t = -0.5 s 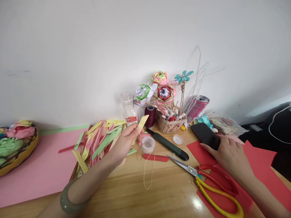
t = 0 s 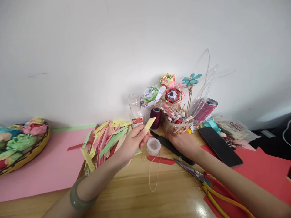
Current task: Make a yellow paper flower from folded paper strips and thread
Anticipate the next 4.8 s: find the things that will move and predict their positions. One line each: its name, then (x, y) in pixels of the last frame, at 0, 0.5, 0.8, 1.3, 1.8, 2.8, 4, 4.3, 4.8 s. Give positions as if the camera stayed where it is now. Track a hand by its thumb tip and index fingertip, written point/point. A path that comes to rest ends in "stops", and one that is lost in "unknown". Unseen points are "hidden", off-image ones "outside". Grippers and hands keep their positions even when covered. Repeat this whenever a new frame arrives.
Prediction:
folded yellow paper strip bundle: (147, 127) (151, 137) (154, 142) (160, 141) (162, 143) (162, 143) (176, 213) (174, 208) (168, 195)
thin yellow thread: (151, 172) (147, 172) (147, 173) (153, 175) (155, 171) (155, 171) (171, 212) (172, 215) (172, 210)
left hand: (149, 129)/(146, 137) (154, 134)/(155, 141) (159, 139)/(158, 146) (158, 142)/(157, 152) (158, 142)/(155, 155) (158, 142)/(158, 155) (172, 202)/(174, 210) (173, 204)/(175, 211) (170, 204)/(176, 208)
right hand: (169, 136)/(168, 136) (173, 137)/(174, 138) (180, 133)/(180, 139) (163, 152)/(163, 158) (164, 153)/(164, 157) (161, 153)/(161, 160) (180, 206)/(178, 217) (186, 215)/outside outside

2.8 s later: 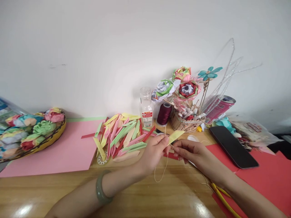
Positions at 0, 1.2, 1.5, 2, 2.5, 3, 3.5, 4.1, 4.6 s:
folded yellow paper strip bundle: (173, 137) (184, 205) (182, 200) (176, 188) (182, 206) (181, 204) (181, 207) (179, 202) (178, 194)
thin yellow thread: (166, 163) (179, 204) (180, 206) (180, 202) (183, 199) (182, 192) (180, 197) (158, 161) (158, 161)
black smartphone: (233, 147) (233, 147) (233, 147) (233, 147) (233, 147) (233, 147) (233, 147) (225, 140) (225, 142)
left hand: (170, 136)/(169, 149) (181, 195)/(181, 202) (181, 197)/(183, 203) (178, 197)/(184, 201) (182, 199)/(180, 197) (183, 199)/(182, 198) (179, 197)/(181, 199) (176, 200)/(177, 202) (176, 199)/(177, 202)
right hand: (173, 147)/(171, 154) (189, 200)/(186, 209) (195, 208)/(187, 216) (198, 213)/(184, 212) (195, 202)/(195, 214) (186, 193)/(183, 197) (188, 200)/(186, 209) (223, 151)/(239, 143) (230, 146)/(237, 141)

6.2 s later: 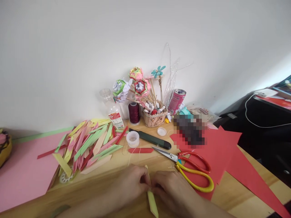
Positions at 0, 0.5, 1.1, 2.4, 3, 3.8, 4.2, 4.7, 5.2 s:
folded yellow paper strip bundle: (151, 194) (151, 193) (150, 196) (146, 188) stops
thin yellow thread: (130, 160) (131, 158) (129, 165) (127, 164) (127, 167) (127, 167) (128, 165) (128, 166) (128, 168)
left hand: (148, 186)/(149, 189) (148, 187)/(147, 188) (140, 192)/(144, 194) (142, 184)/(142, 191) (143, 190)/(143, 194) (147, 194)/(143, 198) (143, 185)/(140, 191) (142, 189)/(140, 193) (144, 191)/(142, 195)
right hand: (157, 187)/(155, 193) (157, 193)/(156, 198) (155, 188)/(150, 188) (150, 180)/(147, 185) (150, 178)/(148, 181) (149, 177)/(147, 180) (148, 178)/(145, 183) (147, 175)/(144, 181) (148, 175)/(146, 178)

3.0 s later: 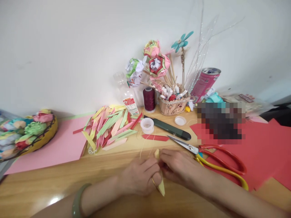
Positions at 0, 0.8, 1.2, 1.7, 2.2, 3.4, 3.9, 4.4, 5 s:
folded yellow paper strip bundle: (160, 174) (160, 174) (159, 173) (159, 172) (160, 173) (157, 170) (156, 170) (155, 170) (155, 168)
thin yellow thread: (141, 151) (141, 151) (142, 149) (142, 151) (142, 153) (141, 149) (155, 167) (155, 167) (155, 164)
left hand: (156, 175)/(157, 178) (160, 179)/(156, 182) (156, 171)/(153, 175) (156, 174)/(154, 177) (157, 177)/(155, 180) (156, 167)/(157, 166) (153, 165)/(154, 167) (152, 166)/(151, 170) (151, 162)/(150, 164)

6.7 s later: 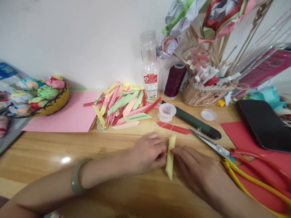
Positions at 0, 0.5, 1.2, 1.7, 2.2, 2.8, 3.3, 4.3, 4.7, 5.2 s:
thin yellow thread: (170, 153) (169, 152) (171, 154) (173, 156) (173, 154) (173, 156) (173, 155) (172, 157) (174, 148) (172, 148)
left hand: (167, 153)/(162, 159) (167, 152)/(161, 159) (172, 159)/(168, 159) (172, 162)/(166, 164) (174, 160)/(171, 158) (175, 158)/(172, 158) (171, 157)/(171, 159) (169, 156)/(169, 160) (168, 158)/(170, 161) (165, 152)/(167, 155)
right hand: (182, 162)/(169, 154) (180, 163)/(170, 158) (180, 160)/(169, 158) (180, 158)/(175, 162) (182, 158)/(177, 159) (178, 157)/(179, 163) (180, 156)/(175, 158) (183, 164)/(179, 169) (179, 153)/(173, 156) (175, 152)/(170, 155)

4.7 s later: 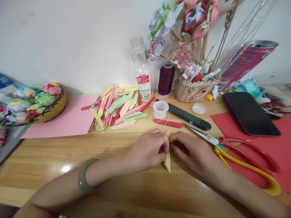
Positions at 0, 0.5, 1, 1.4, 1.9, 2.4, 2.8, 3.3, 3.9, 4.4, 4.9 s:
folded yellow paper strip bundle: (167, 153) (165, 151) (163, 146) (163, 145) (163, 144) (163, 145) (163, 145) (164, 145) (163, 144) (162, 143) (162, 141)
thin yellow thread: (168, 140) (167, 141) (165, 139) (166, 139) (166, 136) (165, 137) (165, 137) stops
left hand: (164, 151)/(165, 153) (161, 146)/(163, 148) (162, 142)/(160, 148) (163, 141)/(159, 147) (163, 140)/(160, 147) (162, 141)/(161, 146) (161, 141)/(161, 144) (162, 140)/(161, 144) (161, 141)/(163, 136) (162, 139)/(161, 144) (161, 138)/(158, 144)
right hand: (173, 144)/(168, 148) (170, 144)/(166, 147) (168, 141)/(163, 142) (169, 143)/(167, 146) (170, 141)/(167, 143) (168, 140)/(166, 143) (168, 140)/(169, 144) (167, 140)/(167, 144) (169, 140)/(166, 141) (169, 137)/(163, 140) (170, 138)/(169, 142)

